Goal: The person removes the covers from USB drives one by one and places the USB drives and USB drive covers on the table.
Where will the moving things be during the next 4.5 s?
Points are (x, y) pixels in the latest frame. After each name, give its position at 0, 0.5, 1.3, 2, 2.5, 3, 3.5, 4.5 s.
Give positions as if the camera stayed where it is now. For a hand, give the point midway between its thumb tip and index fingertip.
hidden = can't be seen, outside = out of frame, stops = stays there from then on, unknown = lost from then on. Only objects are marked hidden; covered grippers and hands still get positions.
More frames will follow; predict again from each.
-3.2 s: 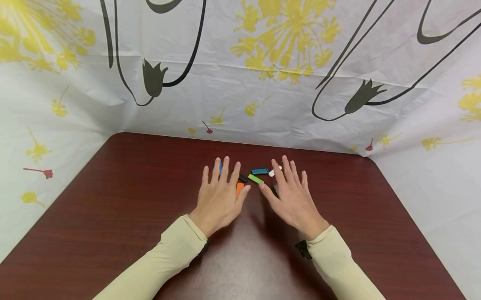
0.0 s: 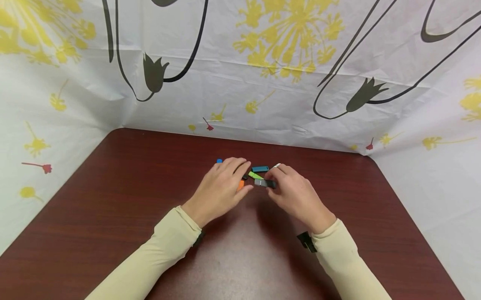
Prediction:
gray USB drive: (268, 183) (260, 186) (260, 185) (261, 184) (286, 174) (302, 184) (292, 211) (291, 227)
gray USB cap: (258, 182) (250, 186) (249, 183) (250, 183) (235, 167) (232, 166) (233, 166) (237, 172)
left hand: (255, 176) (256, 187) (256, 186) (256, 186) (241, 170) (239, 168) (240, 169) (244, 175)
right hand: (273, 186) (264, 187) (262, 187) (263, 187) (290, 177) (308, 193) (301, 220) (295, 222)

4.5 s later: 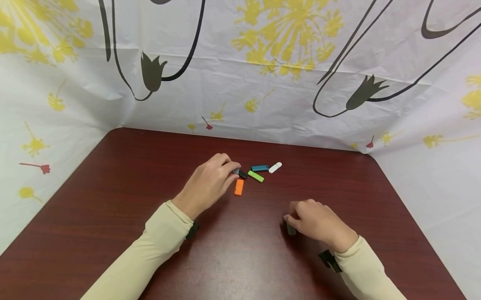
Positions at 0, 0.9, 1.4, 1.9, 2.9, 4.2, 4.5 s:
gray USB cap: (236, 171) (261, 191) hidden hidden (281, 220) stops
white USB drive: (274, 168) (274, 168) (274, 168) (274, 168) (274, 168) (275, 171) (284, 171)
left hand: (243, 174) (267, 194) (282, 212) (285, 221) (280, 198) (242, 150) (243, 151)
right hand: (294, 221) (291, 163) (287, 153) (288, 153) (294, 154) (278, 172) (283, 175)

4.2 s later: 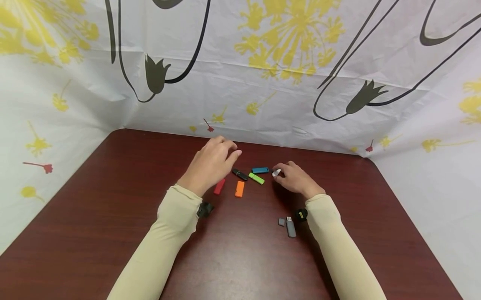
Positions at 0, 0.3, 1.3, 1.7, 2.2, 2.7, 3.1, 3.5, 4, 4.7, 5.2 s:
white USB drive: (276, 173) (284, 174) (286, 176) (282, 162) (270, 159) (266, 160) stops
white USB cap: (279, 170) (278, 169) (280, 172) (272, 158) (258, 157) (253, 159) stops
left hand: (244, 152) (245, 153) (245, 154) (250, 155) (260, 159) stops
right hand: (279, 174) (284, 178) (291, 175) (285, 163) (273, 160) (268, 162) stops

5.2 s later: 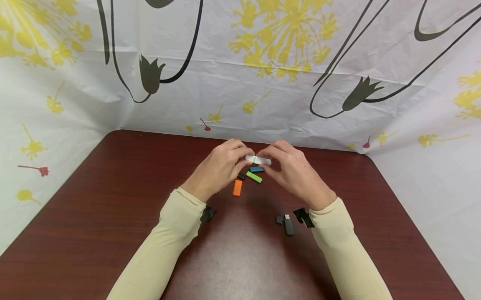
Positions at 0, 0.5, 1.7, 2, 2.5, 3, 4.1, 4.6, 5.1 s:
white USB drive: (263, 161) (298, 150) (286, 158) (278, 166) (268, 196) hidden (266, 225) stops
white USB cap: (250, 158) hidden (129, 133) (129, 133) (129, 133) (129, 133) (129, 133) (129, 133) hidden
right hand: (264, 164) (296, 151) (288, 159) (286, 170) (278, 200) (274, 218) (271, 216) (272, 211) (272, 209)

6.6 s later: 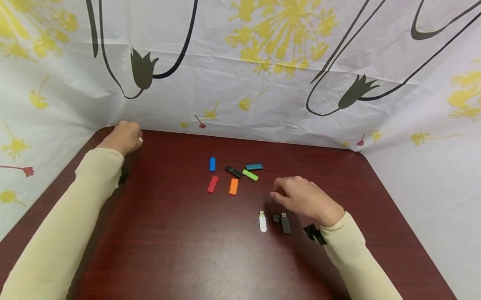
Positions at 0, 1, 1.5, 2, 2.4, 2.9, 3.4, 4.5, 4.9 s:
white USB cap: (141, 140) (240, 180) (254, 214) (256, 218) stops
left hand: (140, 141) (243, 178) (257, 214) (261, 221) (263, 218) (248, 144) (224, 124) stops
right hand: (278, 197) (285, 178) (287, 179) (287, 180) (288, 180) (285, 164) (267, 153) (256, 179) (264, 182)

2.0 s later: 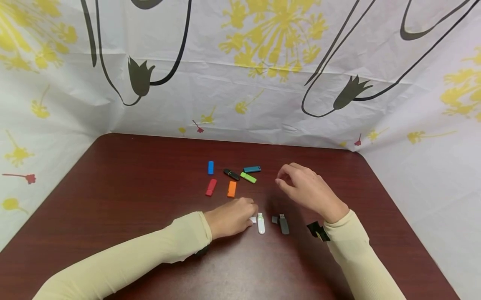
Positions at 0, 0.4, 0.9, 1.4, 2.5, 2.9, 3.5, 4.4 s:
lime green USB drive: (250, 178) (250, 178) (250, 178) (250, 178) (249, 179) (253, 182) (266, 157) (256, 154)
lime green USB cap: (243, 175) (243, 175) (243, 175) (243, 175) (243, 176) (248, 179) (258, 153) (243, 153)
left hand: (258, 222) (260, 219) (243, 147) (219, 127) (216, 126) (215, 126) (226, 131) (249, 156)
right hand: (283, 181) (284, 181) (280, 166) (263, 155) (254, 181) (261, 184) (271, 159) (258, 157)

